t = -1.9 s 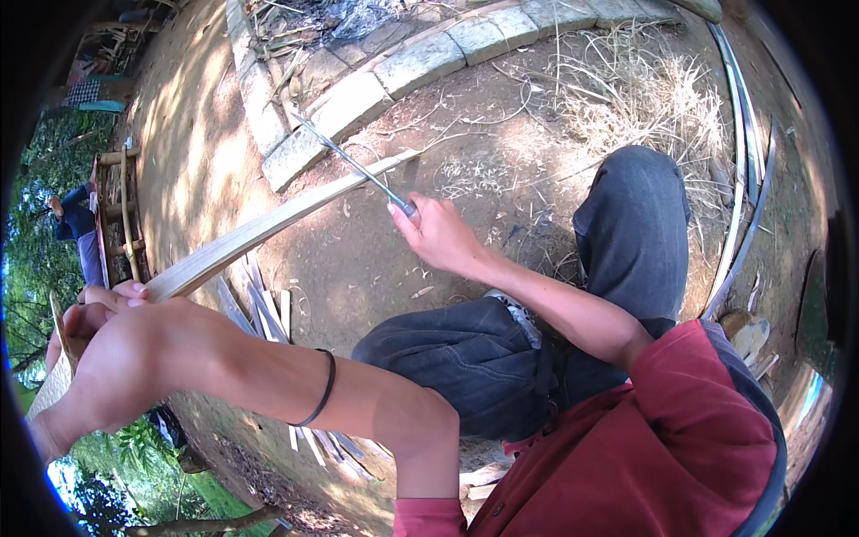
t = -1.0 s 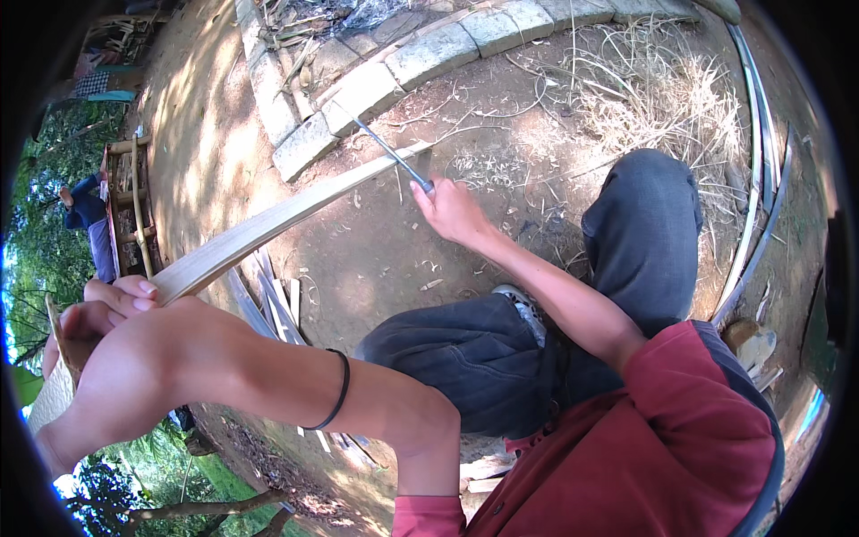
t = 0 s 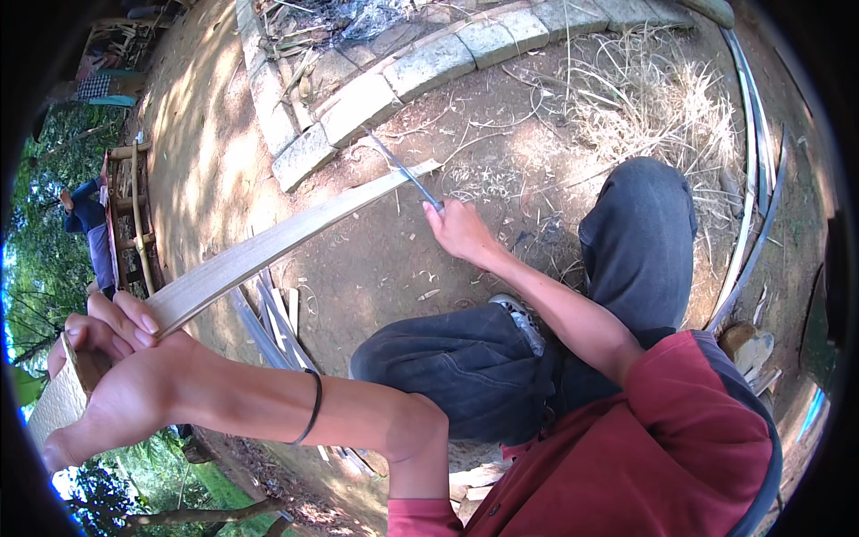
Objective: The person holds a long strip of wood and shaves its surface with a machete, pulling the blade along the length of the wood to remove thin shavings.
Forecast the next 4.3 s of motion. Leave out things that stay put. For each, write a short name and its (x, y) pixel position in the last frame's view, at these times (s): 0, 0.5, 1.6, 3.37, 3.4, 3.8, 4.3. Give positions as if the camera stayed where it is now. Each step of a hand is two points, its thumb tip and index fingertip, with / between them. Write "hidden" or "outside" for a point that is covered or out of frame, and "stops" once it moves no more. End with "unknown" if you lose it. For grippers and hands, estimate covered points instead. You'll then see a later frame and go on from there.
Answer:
long pale bamboo strip: (242, 262) (245, 253) (241, 260) (258, 235) (249, 250) (263, 232) (259, 240)
machete with reddish handle: (413, 181) (420, 181) (385, 184) (342, 210) (369, 205) (380, 189) (396, 176)
right hand: (424, 203)/(441, 222) (422, 200)/(437, 227) (405, 206)/(423, 228) (392, 244)/(416, 264) (397, 242)/(421, 263) (410, 221)/(429, 242) (416, 203)/(435, 231)

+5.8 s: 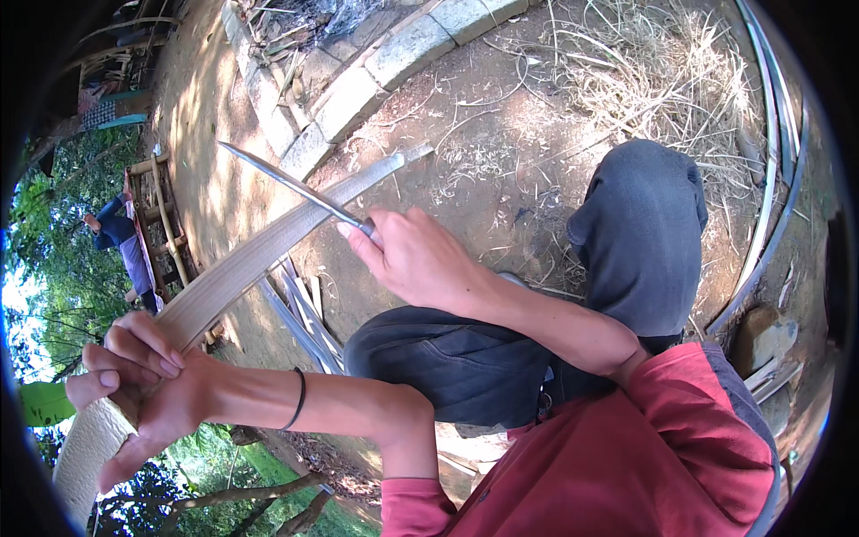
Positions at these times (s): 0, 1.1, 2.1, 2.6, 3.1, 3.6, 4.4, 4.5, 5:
long pale bamboo strip: (231, 277) (230, 275) (235, 272) (238, 258) (231, 262) (225, 254) (219, 235) (215, 230) (211, 206)
machete with reddish handle: (322, 203) (410, 166) (408, 177) (401, 171) (375, 174) (357, 186) (350, 176) (398, 169) (417, 159)
left hand: (125, 498)/(117, 389) (122, 499)/(105, 371) (101, 487)/(96, 356) (97, 470)/(98, 338) (94, 465)/(93, 339) (80, 442)/(92, 330) (59, 347)/(78, 305) (70, 295)/(79, 294) (73, 268)/(84, 248)
right hand: (352, 228)/(383, 244) (424, 185)/(439, 216) (419, 197)/(439, 224) (414, 193)/(431, 219) (402, 197)/(420, 223) (385, 206)/(413, 229) (386, 205)/(412, 225) (409, 190)/(433, 209) (429, 177)/(446, 207)

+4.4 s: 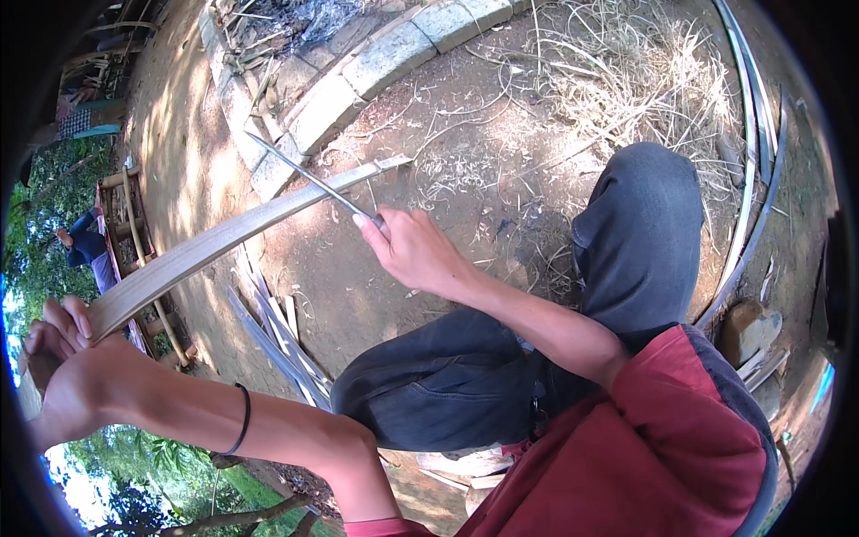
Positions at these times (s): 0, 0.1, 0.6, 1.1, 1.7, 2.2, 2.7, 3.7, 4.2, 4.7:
long pale bamboo strip: (188, 258) (184, 251) (179, 224) (176, 232) (207, 275) (207, 270) (207, 274) (207, 275) (204, 277) (206, 268)
machete with reddish handle: (329, 191) (379, 183) (397, 173) (402, 178) (389, 180) (385, 182) (376, 191) (362, 197) (402, 185) (424, 183)
right hand: (368, 222)/(394, 243) (391, 206)/(415, 226) (410, 192)/(427, 223) (412, 198)/(429, 223) (408, 210)/(426, 230) (404, 212)/(422, 236) (401, 216)/(417, 234) (397, 219)/(416, 230) (425, 207)/(441, 222) (436, 204)/(451, 222)

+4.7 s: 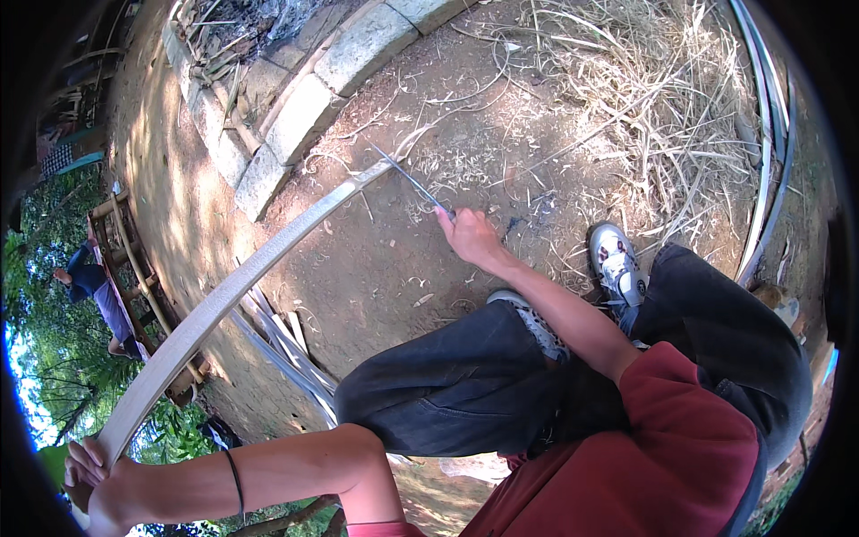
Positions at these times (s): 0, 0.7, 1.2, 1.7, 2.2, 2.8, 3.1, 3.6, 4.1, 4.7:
long pale bamboo strip: (196, 328) (194, 333) (194, 331) (194, 330) (192, 327) (190, 322) (188, 326) (182, 319) (177, 327) (133, 390)
machete with reddish handle: (419, 187) (365, 211) (372, 200) (399, 187) (416, 185) (402, 189) (417, 187) (399, 192) (433, 189) (418, 154)
right hand: (435, 210)/(455, 226) (393, 234)/(421, 252) (405, 224)/(430, 245) (415, 204)/(442, 234) (424, 198)/(446, 220) (419, 209)/(442, 233) (429, 211)/(447, 230) (420, 212)/(440, 231) (440, 207)/(458, 225) (425, 173)/(458, 205)

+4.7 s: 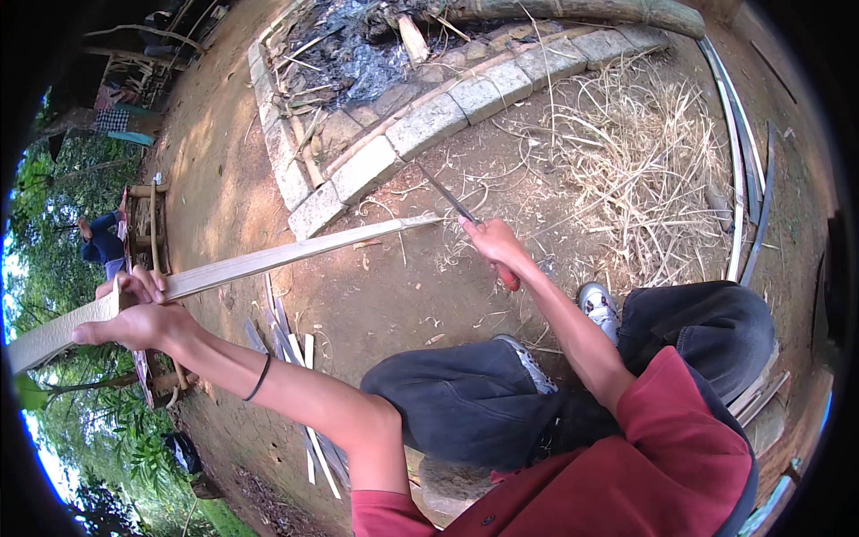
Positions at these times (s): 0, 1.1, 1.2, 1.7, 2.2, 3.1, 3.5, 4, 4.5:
long pale bamboo strip: (208, 275) (201, 96) (220, 76) (269, 16) (343, 5) (338, 137) (238, 245) (76, 280) (71, 288)
machete with reddish handle: (459, 208) outside (346, 10) (375, 12) outside (524, 35) (460, 85) (452, 163) (451, 332)
left hand: (75, 348)/(124, 279) (89, 81)/(211, 26) (110, 49)/(228, 8) outside (273, 204)/(310, 174) (281, 173)/(279, 156) (159, 264)/(195, 235) (26, 305)/(48, 301) unknown
right hand: (462, 223)/(481, 251) (345, 92)/(393, 69) (350, 107)/(393, 80) (365, 104)/(396, 76) (383, 65)/(406, 52) (459, 37)/(475, 38) (397, 90)/(405, 93) (436, 189)/(452, 185) (479, 366)/(504, 353)

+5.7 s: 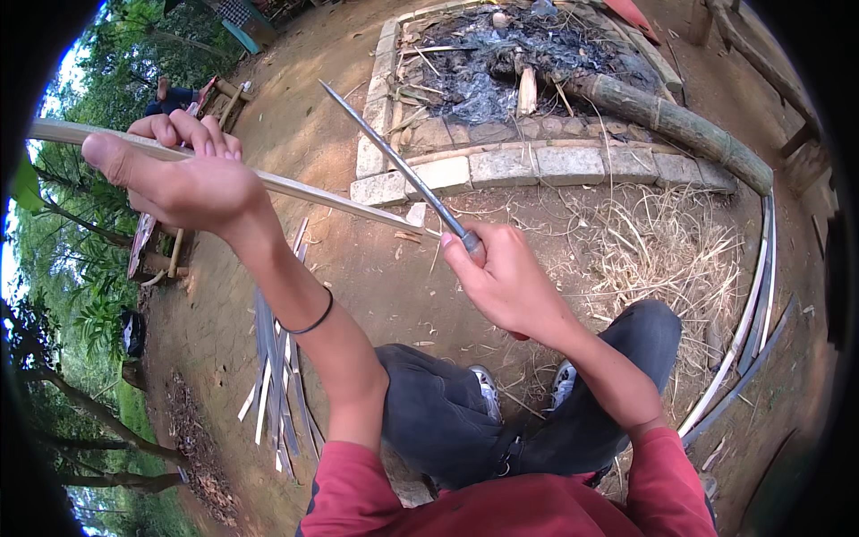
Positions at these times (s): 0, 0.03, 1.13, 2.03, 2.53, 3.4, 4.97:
long pale bamboo strip: (262, 180) (266, 177) (318, 171) (356, 109) (391, 110) (383, 120) hidden
machete with reddish handle: (427, 196) (423, 202) (445, 239) (469, 196) (465, 218) (499, 126) (468, 225)
left hand: (92, 147)/(178, 124) (88, 157)/(174, 134) (115, 101)/(178, 83) outside unknown
right hand: (449, 240)/(470, 266) (444, 247)/(465, 272) (455, 273)/(471, 291) (482, 206)/(476, 251) (470, 237)/(482, 263) (494, 184)/(500, 247) (480, 251)/(495, 292)

